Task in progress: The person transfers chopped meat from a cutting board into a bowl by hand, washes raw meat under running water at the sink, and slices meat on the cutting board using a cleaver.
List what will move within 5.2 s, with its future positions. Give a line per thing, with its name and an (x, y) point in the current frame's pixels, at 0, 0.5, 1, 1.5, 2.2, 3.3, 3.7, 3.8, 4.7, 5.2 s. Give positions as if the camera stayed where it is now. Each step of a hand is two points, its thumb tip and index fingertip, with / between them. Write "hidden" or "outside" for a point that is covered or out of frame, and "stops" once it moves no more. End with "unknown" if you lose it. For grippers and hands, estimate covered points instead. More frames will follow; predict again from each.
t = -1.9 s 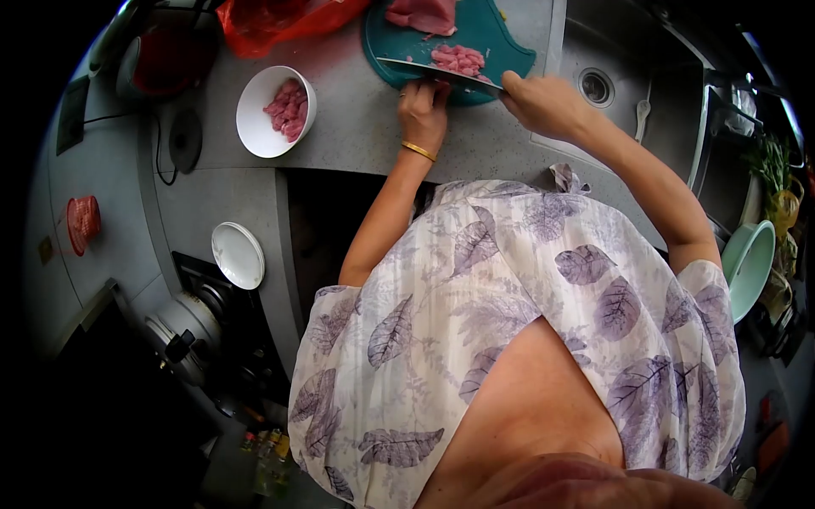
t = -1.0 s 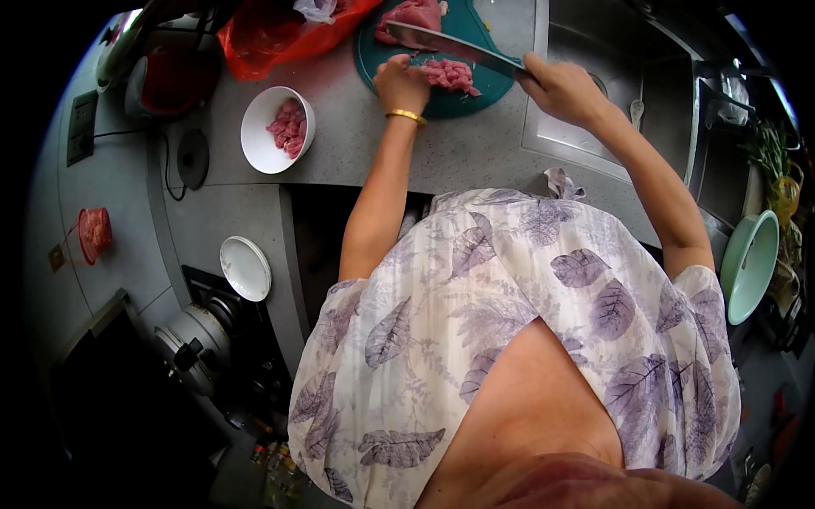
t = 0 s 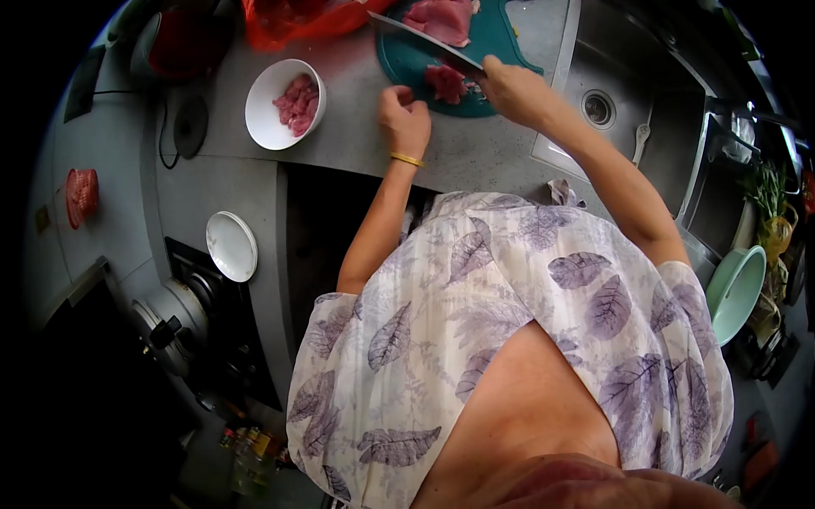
steel cleaver with black handle: (439, 47) (465, 50) (440, 61) (448, 40) (435, 79) (459, 54) (441, 60) stops
left hand: (419, 101)/(407, 89) (443, 79)/(437, 68) (413, 103)/(411, 96) (410, 101)/(407, 96) (384, 97)/(385, 92) (383, 97)/(384, 93) (378, 99)/(378, 95) stops
right hand: (480, 77)/(494, 74) (502, 75)/(515, 74) (481, 87)/(495, 83) (484, 78)/(499, 78) (476, 105)/(489, 99) (495, 80)/(508, 78) (484, 87)/(499, 82) stops

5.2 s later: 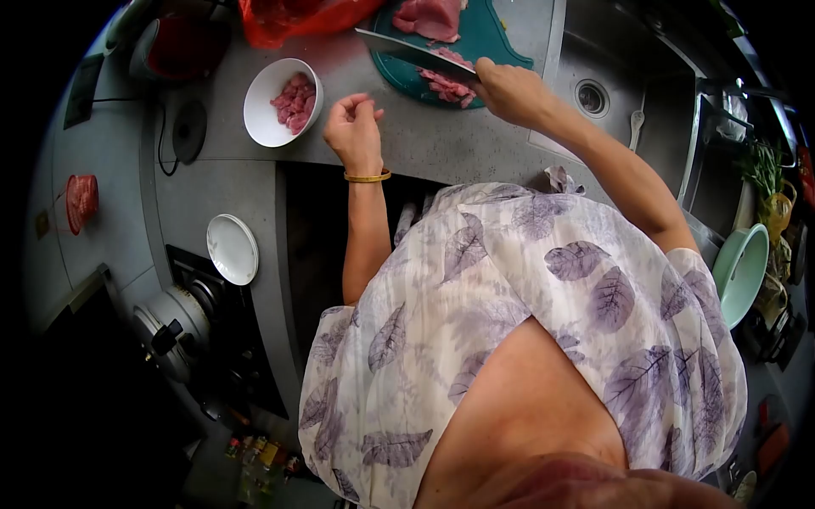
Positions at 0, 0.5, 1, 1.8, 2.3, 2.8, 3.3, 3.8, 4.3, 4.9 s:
steel cleaver with black handle: (427, 57) (445, 50) (439, 57) (446, 49) (504, 43) (498, 42) (495, 42) (490, 41) stops
pile of chopped pink meat: (448, 84) (448, 84) (448, 84) (448, 84) (448, 84) (464, 93) (453, 87) stops
handful of chopped pink meat: hidden hidden hidden hidden hidden hidden (432, 80) (411, 67) (418, 68) (417, 56)
left hand: (365, 101)/(366, 96) (368, 100)/(368, 94) (370, 97)/(371, 92) (374, 98)/(375, 93) (434, 52)/(412, 54) (459, 72)/(451, 63) (431, 88)/(439, 69) (403, 65)/(407, 58) (428, 64)/(423, 49) (433, 60)/(426, 58)
right hand: (474, 85)/(489, 79) (487, 69)/(501, 65) (480, 81)/(492, 77) (489, 74)/(499, 69) (535, 83)/(546, 84) (518, 77)/(531, 81) (514, 80)/(527, 83) stops

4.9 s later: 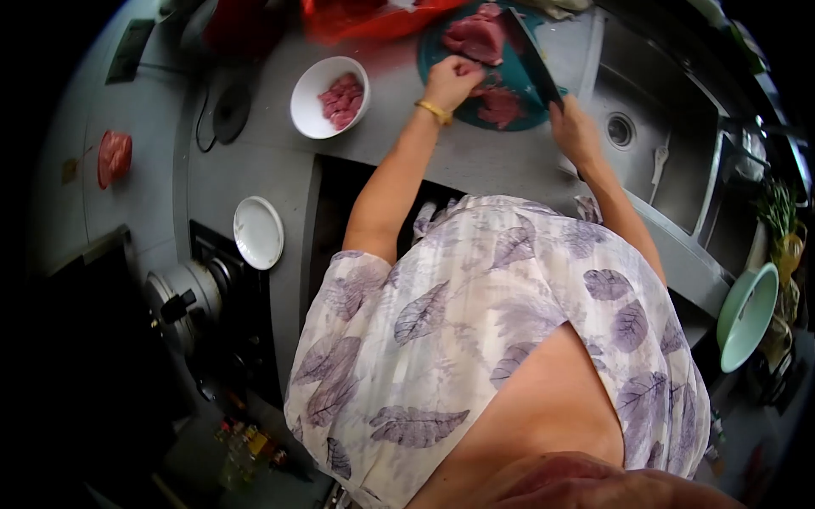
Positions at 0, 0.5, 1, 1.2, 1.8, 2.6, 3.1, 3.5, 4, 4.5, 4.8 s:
steel cleaver with black handle: (535, 64) (497, 84) (487, 91) (509, 92) (553, 75) (559, 90) (568, 94) (571, 94) (572, 97) stops
handful of chopped pink meat: (467, 71) (453, 87) (453, 85) (450, 92) (472, 79) hidden hidden (347, 91) (353, 89) (344, 98) (344, 98)
left hand: (482, 78)/(475, 75) (456, 93)/(449, 87) (459, 92)/(453, 86) (454, 79)/(449, 76) (462, 69)/(475, 63) (382, 61)/(399, 74) (317, 65)/(328, 74) (325, 68)/(339, 74) (326, 61)/(341, 64) (500, 113)/(488, 78) (516, 100)/(500, 85)
right hand: (552, 105)/(564, 109) (522, 115)/(530, 120) (513, 121)/(521, 128) (531, 121)/(538, 130) (568, 119)/(572, 124) (578, 130)/(587, 138) (583, 136)/(592, 144) stops

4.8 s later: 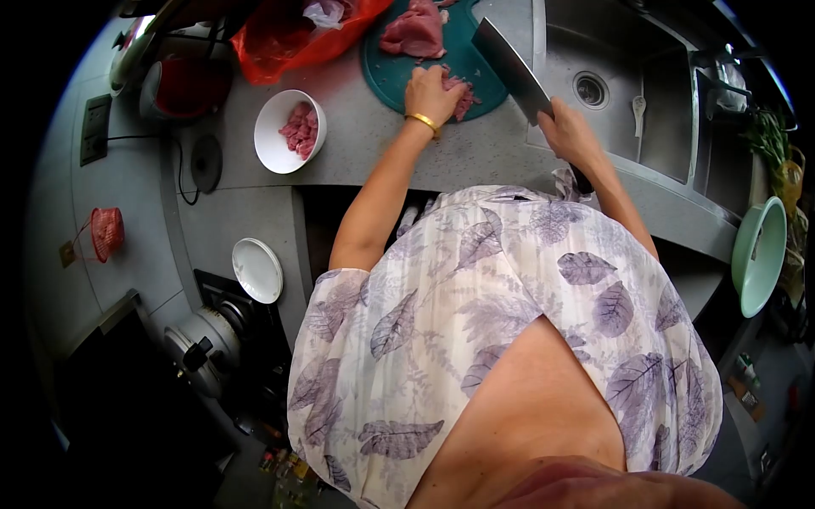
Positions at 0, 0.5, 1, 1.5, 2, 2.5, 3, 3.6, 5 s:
handful of chopped pink meat: (450, 84) (417, 82) (410, 85) (404, 96) (420, 83) (437, 69) (418, 76) (397, 85) hidden
left hand: (463, 88)/(445, 77) (419, 72)/(418, 69) (399, 72)/(398, 81) (379, 69)/(396, 84) (452, 71)/(449, 60) (439, 58)/(442, 50) (387, 55)/(395, 80) (378, 71)/(389, 62) (442, 113)/(430, 81)

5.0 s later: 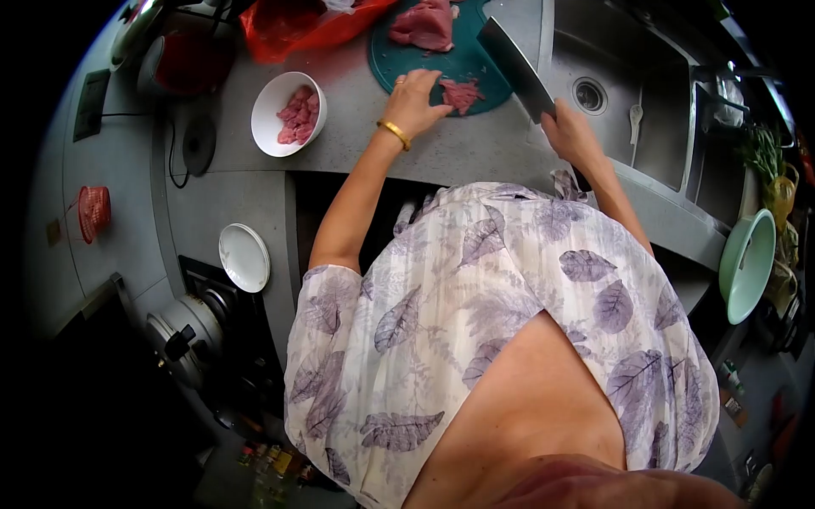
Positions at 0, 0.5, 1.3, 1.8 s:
steel cleaver with black handle: (520, 73) (519, 74) (495, 80) (476, 96)
pile of chopped pink meat: (461, 95) (464, 93) (420, 82) (421, 85)
left hand: (446, 105)/(437, 73) (457, 102)/(454, 86) (422, 84)/(415, 72) (431, 87)/(420, 83)
right hand: (545, 114)/(556, 115) (545, 113)/(555, 114) (533, 119)/(539, 116) (514, 129)/(522, 125)

